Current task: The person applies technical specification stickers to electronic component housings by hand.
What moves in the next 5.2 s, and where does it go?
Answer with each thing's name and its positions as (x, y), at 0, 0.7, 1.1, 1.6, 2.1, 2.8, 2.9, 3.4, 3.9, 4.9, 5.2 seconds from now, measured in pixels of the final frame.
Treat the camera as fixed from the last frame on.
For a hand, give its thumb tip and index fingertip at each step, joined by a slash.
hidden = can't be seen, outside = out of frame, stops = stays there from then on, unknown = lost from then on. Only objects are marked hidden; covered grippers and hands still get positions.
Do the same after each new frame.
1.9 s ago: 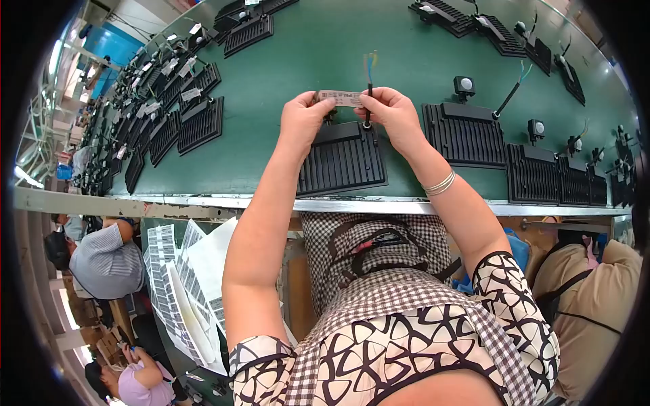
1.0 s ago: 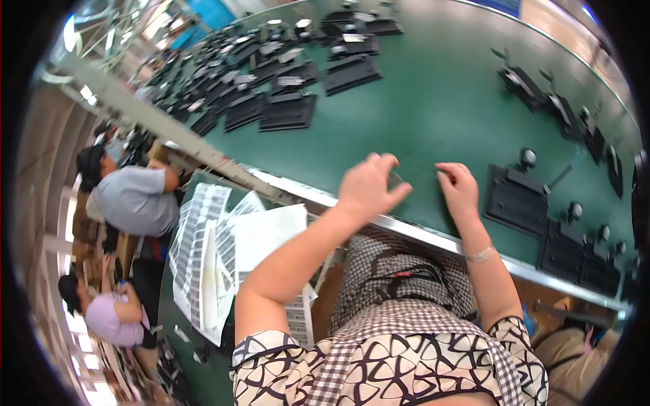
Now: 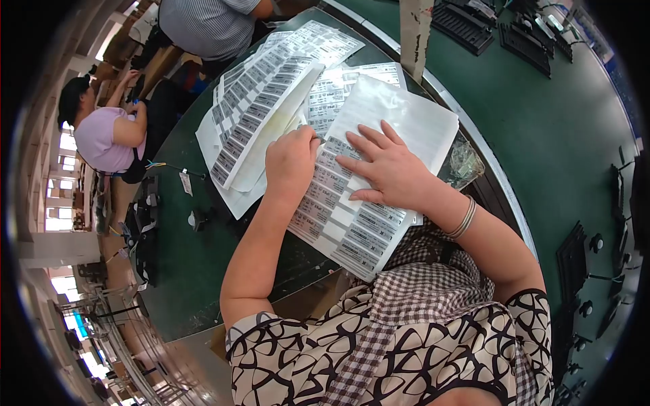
silver specification sticker: (339, 148) (341, 149) (435, 284) (501, 225) (538, 206) (486, 250) (486, 251) (503, 236) (504, 244) (473, 239) (473, 238)
small red utility knife: (317, 140) (317, 140) (361, 149) (442, 172) (533, 208) hidden hidden hidden hidden (476, 216) (475, 215)
white backing sheet of stickers: (371, 173) (367, 175) (386, 183) (490, 194) stops
left hand: (316, 140)/(310, 139) (327, 142)/(317, 140) (428, 268)/(418, 252) (515, 252)/(515, 247) (532, 214)/(537, 208) (501, 274)/(511, 264) (500, 278)/(509, 266) (516, 244)/(521, 236) (511, 243)/(521, 239) (481, 225)/(478, 213) (482, 223)/(479, 211)
right hand: (354, 197)/(342, 158) (351, 174)/(345, 145) (392, 112)/(380, 112) (533, 203)/(491, 187) (544, 227)/(512, 204) (524, 213)/(485, 198) (522, 213)/(484, 199) (504, 214)/(465, 208) (513, 225)/(490, 205) (508, 225)/(483, 213) (507, 225)/(481, 212)

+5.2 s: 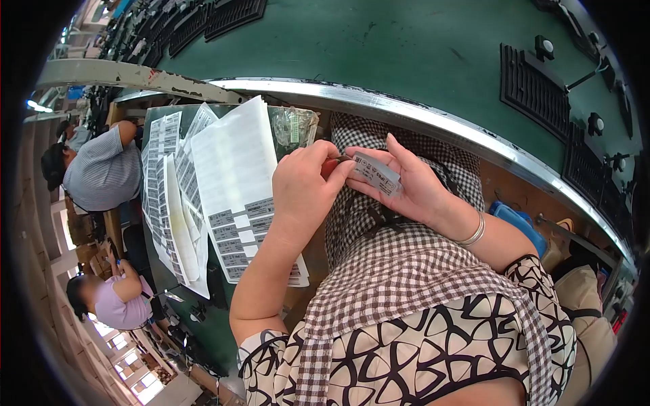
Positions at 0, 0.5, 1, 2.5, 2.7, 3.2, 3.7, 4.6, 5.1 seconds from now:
black floodlight with sensor: (534, 89) (534, 89) (534, 89) (464, 60) (409, 40) (422, 43) (428, 38) (436, 34) (427, 50)
silver specification sticker: (376, 174) (375, 175) (376, 175) (320, 59) (314, 49) (338, 45) (363, 23) outside outside
left hand: (348, 165)/(333, 158) (349, 164)/(333, 157) (347, 164)/(333, 157) (286, 65)/(288, 65) (279, 53)/(281, 53) (307, 42)/(308, 45) (337, 13)/(337, 18) outside outside
right hand: (390, 134)/(345, 152) (389, 134)/(345, 153) (389, 135)/(344, 153) (355, 63)/(382, 23) (407, 28)/(409, 38) outside outside outside outside

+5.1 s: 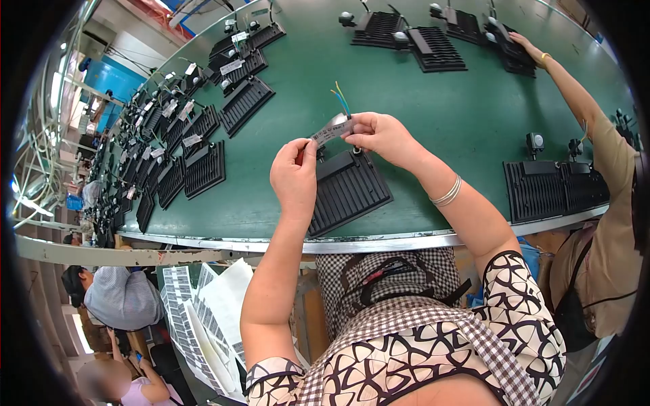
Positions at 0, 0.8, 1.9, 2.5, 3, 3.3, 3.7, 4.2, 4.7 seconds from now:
black floodlight with sensor: (348, 191) (346, 189) (252, 149) stops
silver specification sticker: (332, 130) (324, 140) (236, 109) stops
small red utility knife: hidden hidden (288, 203) (221, 288) hidden hidden hidden hidden hidden
left hand: (313, 143)/(310, 146) (304, 150)/(303, 153) (295, 205)/(286, 197) (228, 286)/(224, 292) outside outside outside outside outside
right hand: (347, 138)/(343, 128) (341, 134)/(340, 131) (362, 219)/(359, 213) (358, 230)/(357, 228) (378, 244)/(376, 241) (420, 270)/(418, 265) (426, 290)/(421, 285) (433, 301)/(429, 295) (432, 305)/(428, 300)

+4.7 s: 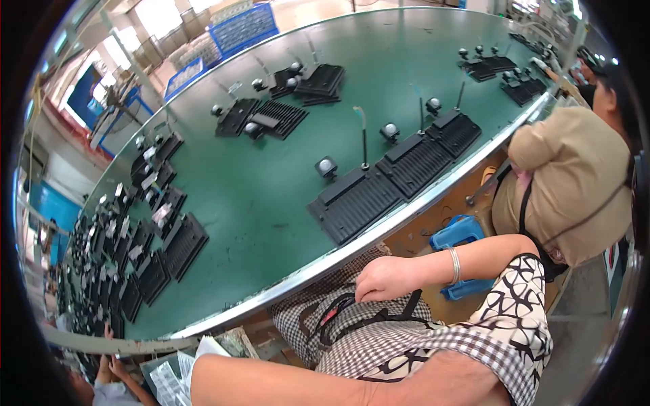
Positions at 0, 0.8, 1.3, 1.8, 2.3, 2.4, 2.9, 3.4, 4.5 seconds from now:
small red utility knife: hidden (191, 404) (211, 405) outside outside outside outside hidden hidden
white backing sheet of stickers: (209, 379) (209, 379) outside (242, 402) (238, 400) (238, 400) (237, 403) (239, 398) (218, 374)
left hand: (451, 402)/(467, 393) (243, 401)/(244, 394) outside/(207, 404) outside outside outside outside outside (291, 335)/(280, 342)
right hand: (366, 301)/(362, 301) (325, 330)/(319, 333) (271, 405)/(258, 403) (260, 401)/(238, 398) outside outside outside outside/(226, 402) (288, 267)/(268, 289)

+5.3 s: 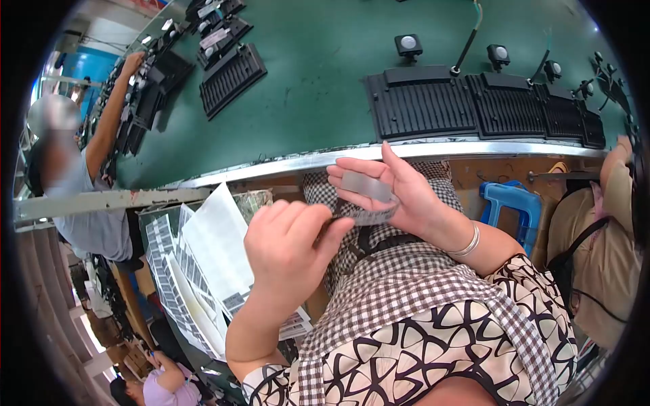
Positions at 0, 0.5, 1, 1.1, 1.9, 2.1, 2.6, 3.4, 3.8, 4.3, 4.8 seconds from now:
black floodlight with sensor: (421, 103) (421, 103) (421, 103) (421, 103) (421, 103) (421, 103) (421, 103) (342, 101) (347, 99) (353, 107) (354, 105)
silver specification sticker: (370, 201) (357, 204) (350, 205) (350, 206) (337, 198) (327, 181) (288, 127) (296, 14) outside (361, 32) (348, 38)
small red utility knife: hidden (318, 199) (316, 197) (317, 197) (281, 175) (274, 171) (255, 158) (256, 68) (277, 44) hidden hidden
left hand: (347, 223)/(325, 225) (332, 201)/(314, 203) (329, 197)/(313, 198) (329, 198)/(313, 198) (321, 194)/(311, 188) (308, 184)/(302, 181) (267, 145)/(264, 149) (271, 45)/(275, 52) (294, 24)/(295, 34) (328, 51)/(323, 56) (319, 57)/(314, 61)
right hand: (385, 142)/(337, 164) (376, 153)/(331, 172) (368, 158)/(325, 180) (369, 158)/(326, 179) (363, 156)/(322, 178) (369, 141)/(327, 160) (385, 36)/(390, 28) (347, 18)/(341, 22) (355, 21)/(349, 23) (371, 55)/(369, 47) (364, 53)/(360, 45)

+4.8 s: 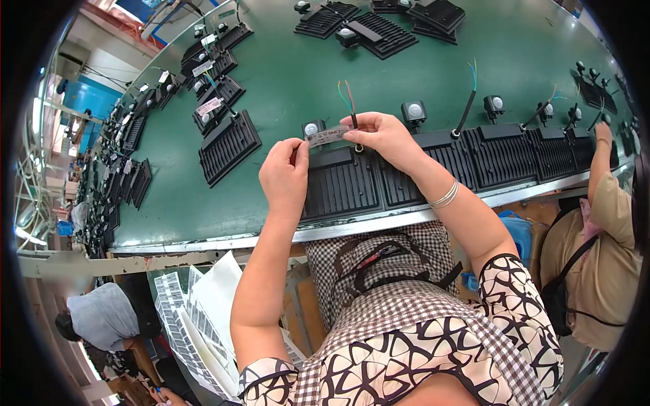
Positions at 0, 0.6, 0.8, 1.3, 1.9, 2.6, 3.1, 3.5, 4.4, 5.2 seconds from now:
black floodlight with sensor: (230, 148) (230, 148) (230, 148) (230, 148) (230, 148) (172, 190) (122, 291) hidden hidden hidden
black floodlight with sensor: (340, 183) (318, 189) (293, 198) (295, 196) (297, 199) (249, 202) (185, 188) stops
silver specification sticker: (329, 135) (304, 142) (277, 146) (275, 143) (260, 153) (204, 180) (145, 194) hidden hidden hidden
small red utility knife: hidden hidden hidden (282, 208) (262, 190) (227, 258) (207, 306) (221, 351) (226, 346) (202, 373)
white backing sheet of stickers: (217, 299) (217, 299) (217, 299) (217, 299) (217, 299) (217, 299) (217, 299) (239, 341) (234, 340) (234, 353)
left hand: (305, 143)/(301, 147) (287, 145)/(283, 148) (224, 163)/(228, 169) (294, 204)/(283, 196) (271, 189)/(260, 178) (191, 181)/(179, 177) (206, 312)/(206, 302) (221, 352)/(219, 350) (230, 347)/(227, 351) (209, 362)/(203, 363)
right hand: (346, 135)/(342, 124) (329, 141)/(329, 142) (303, 139)/(305, 140) (305, 155)/(309, 139) (300, 167)/(312, 135) (276, 225)/(251, 204) (213, 241)/(203, 239) (264, 357)/(232, 343) (257, 350)/(235, 342) (228, 261)/(228, 267)

